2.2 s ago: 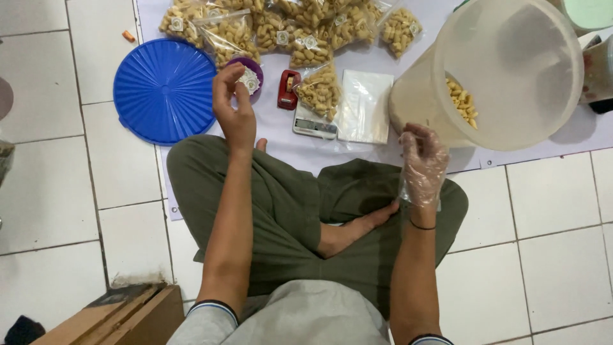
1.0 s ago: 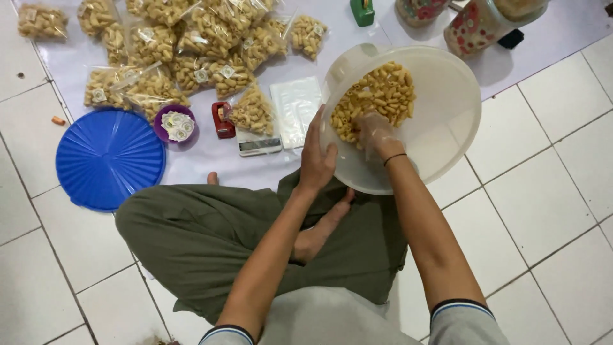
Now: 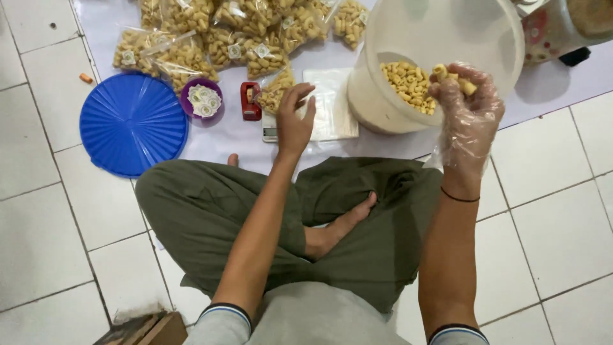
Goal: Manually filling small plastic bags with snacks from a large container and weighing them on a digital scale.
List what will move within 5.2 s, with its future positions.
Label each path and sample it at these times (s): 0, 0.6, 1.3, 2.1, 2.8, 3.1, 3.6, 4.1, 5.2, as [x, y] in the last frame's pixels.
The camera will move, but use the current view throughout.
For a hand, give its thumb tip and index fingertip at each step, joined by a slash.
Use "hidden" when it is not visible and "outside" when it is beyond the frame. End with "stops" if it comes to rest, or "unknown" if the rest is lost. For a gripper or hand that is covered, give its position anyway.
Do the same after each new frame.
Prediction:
small clear bag of snacks: [275, 91] [277, 101] [279, 98] [286, 92] [290, 88] [285, 85] [282, 106] [282, 106] [290, 103]
handful of yellow snack pieces: [454, 80] [327, 137] [316, 133] hidden hidden hidden hidden hidden hidden
left hand: [314, 102]/[314, 90] [295, 130]/[290, 129] [295, 119]/[294, 118] [281, 85]/[281, 82] [265, 74]/[266, 71] [280, 93]/[279, 91] [314, 148]/[305, 140] [320, 178]/[318, 180] [270, 95]/[270, 93]
right hand: [443, 83]/[453, 70] [320, 138]/[323, 131] [306, 135]/[310, 127] [295, 93]/[289, 72] [305, 61]/[311, 66] [307, 77]/[307, 80] [317, 124]/[322, 111] [334, 142]/[343, 122] [307, 80]/[316, 87]

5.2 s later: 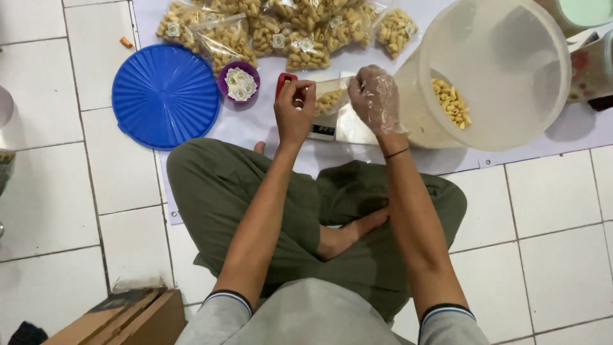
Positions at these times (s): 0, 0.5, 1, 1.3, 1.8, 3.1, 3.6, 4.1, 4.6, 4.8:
large translucent plastic container: [482, 73] [482, 73] [482, 73] [482, 73] [482, 73] [482, 73] [466, 111] [466, 137] [484, 129] [498, 96]
small clear bag of snacks: [329, 99] [315, 103] [319, 93] [318, 99] [316, 106] [324, 93] stops
left hand: [313, 88]/[313, 85] [332, 116]/[306, 102] [325, 119]/[309, 109] [319, 126]/[302, 117] [308, 138]/[309, 130] [354, 162]/[356, 165] [402, 137]/[382, 106] [393, 164]/[384, 127] [413, 152]/[402, 116] [438, 119]/[418, 84]
right hand: [352, 79]/[359, 86] [352, 92]/[351, 96] [361, 109]/[357, 111] [353, 118]/[348, 118] [335, 132]/[332, 132] [427, 124]/[428, 121] [401, 164]/[405, 148] [412, 142]/[408, 121] [427, 136]/[428, 131] [469, 114]/[470, 107]

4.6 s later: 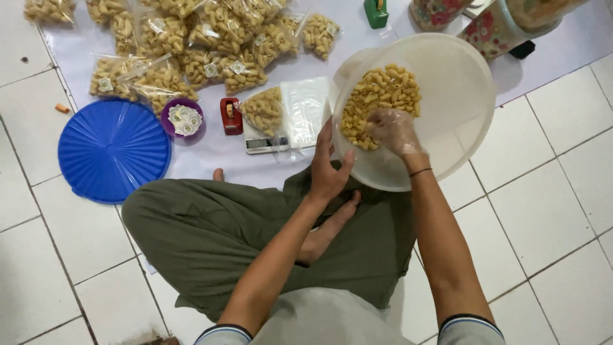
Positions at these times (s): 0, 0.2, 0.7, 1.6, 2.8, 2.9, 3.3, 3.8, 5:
large translucent plastic container: [412, 111] [416, 77] [402, 59] stops
small clear bag of snacks: [263, 110] [263, 110] [263, 110] [260, 115] [262, 98] [261, 98] [263, 102] [273, 101] [260, 109]
handful of yellow snack pieces: hidden [403, 99] [410, 77] [300, 128] [260, 90] hidden hidden hidden hidden
left hand: [353, 150]/[333, 119] [365, 114]/[341, 85] [332, 89]/[327, 71] [276, 143]/[269, 135] [247, 96]/[241, 86] [246, 95]/[241, 87] [243, 93]/[239, 85] [246, 96]/[241, 83] [215, 128]/[192, 112]
right hand: [369, 129]/[370, 124] [395, 100]/[395, 93] [409, 80]/[409, 69] [308, 126]/[311, 119] [268, 99]/[253, 78] [268, 99]/[250, 80] [280, 81]/[266, 69] [291, 79]/[300, 90] [288, 128]/[300, 124]

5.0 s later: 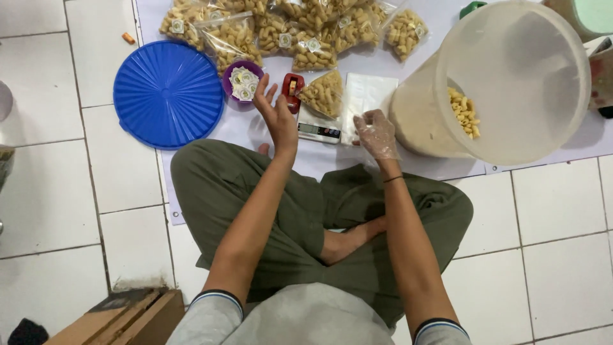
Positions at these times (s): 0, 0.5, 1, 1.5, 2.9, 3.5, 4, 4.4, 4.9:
large translucent plastic container: [494, 82] [494, 82] [494, 82] [493, 104] [485, 145] [502, 111] [486, 73] stops
handful of yellow snack pieces: hidden hidden hidden hidden hidden [472, 107] [458, 104] [364, 128] [372, 122]
left hand: [282, 98]/[267, 75] [253, 87]/[241, 68] [276, 84]/[274, 68] [428, 137]/[400, 97] [406, 177]/[397, 133] [438, 139]/[417, 96] [423, 110]/[415, 85] [347, 157]/[353, 136] [351, 161]/[350, 136]
right hand: [351, 118]/[362, 118] [386, 135]/[398, 124] [436, 119]/[435, 112] [435, 169]/[424, 160] [432, 138]/[431, 138] [468, 108]/[478, 106] [451, 104]/[470, 107] [359, 127]/[370, 128] [362, 122]/[371, 119]

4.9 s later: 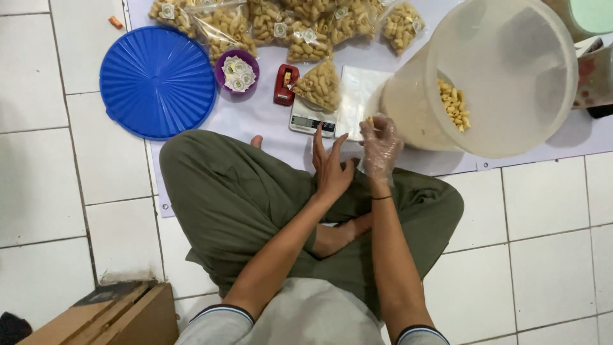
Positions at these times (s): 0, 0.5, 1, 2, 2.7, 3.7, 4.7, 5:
small clear bag of snacks: [318, 85] [318, 85] [318, 85] [318, 85] [342, 92] [349, 84] [358, 107] [354, 113]
handful of yellow snack pieces: [370, 122] [365, 123] [354, 111] hidden hidden hidden hidden hidden
left hand: [347, 160]/[348, 135] [346, 164]/[350, 153] [322, 154]/[324, 140] [346, 162]/[354, 158] [318, 89]/[317, 82] [342, 66]/[333, 65] [361, 114]/[345, 111] [296, 79]/[295, 76]
right hand: [360, 121]/[369, 118] [363, 123]/[373, 121] [353, 113]/[362, 112] [385, 129]/[391, 122] [366, 75]/[368, 76] [393, 114]/[364, 85] [398, 109]/[368, 94] [390, 109]/[362, 104]

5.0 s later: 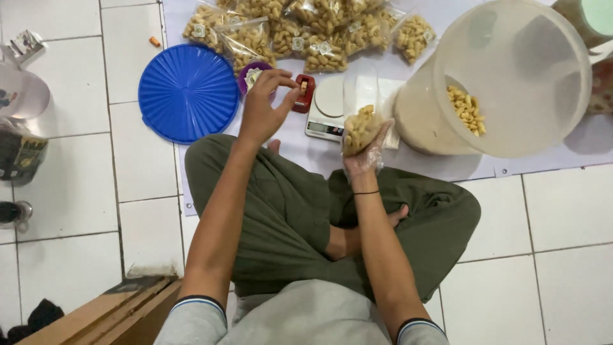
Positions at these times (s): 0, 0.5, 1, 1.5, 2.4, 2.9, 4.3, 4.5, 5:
small clear bag of snacks: [362, 127] [357, 124] [356, 126] [354, 127] [368, 126] [365, 129] [353, 133] [357, 130] [342, 132]
small white paper label: hidden hidden hidden hidden [338, 82] [347, 118] hidden hidden hidden
left hand: [298, 93]/[297, 90] [255, 86]/[255, 80] [256, 101]/[252, 91] [253, 93]/[249, 92] [335, 84]/[332, 77] [343, 117]/[342, 116] [338, 108]/[340, 101] [328, 120]/[305, 68] [337, 122]/[333, 123]
right hand: [394, 120]/[367, 116] [381, 117]/[361, 111] [370, 122]/[357, 115] [371, 124]/[355, 118] [402, 123]/[380, 111] [403, 119]/[385, 111] [385, 120]/[361, 116] [386, 128]/[362, 114] [369, 139]/[362, 125]

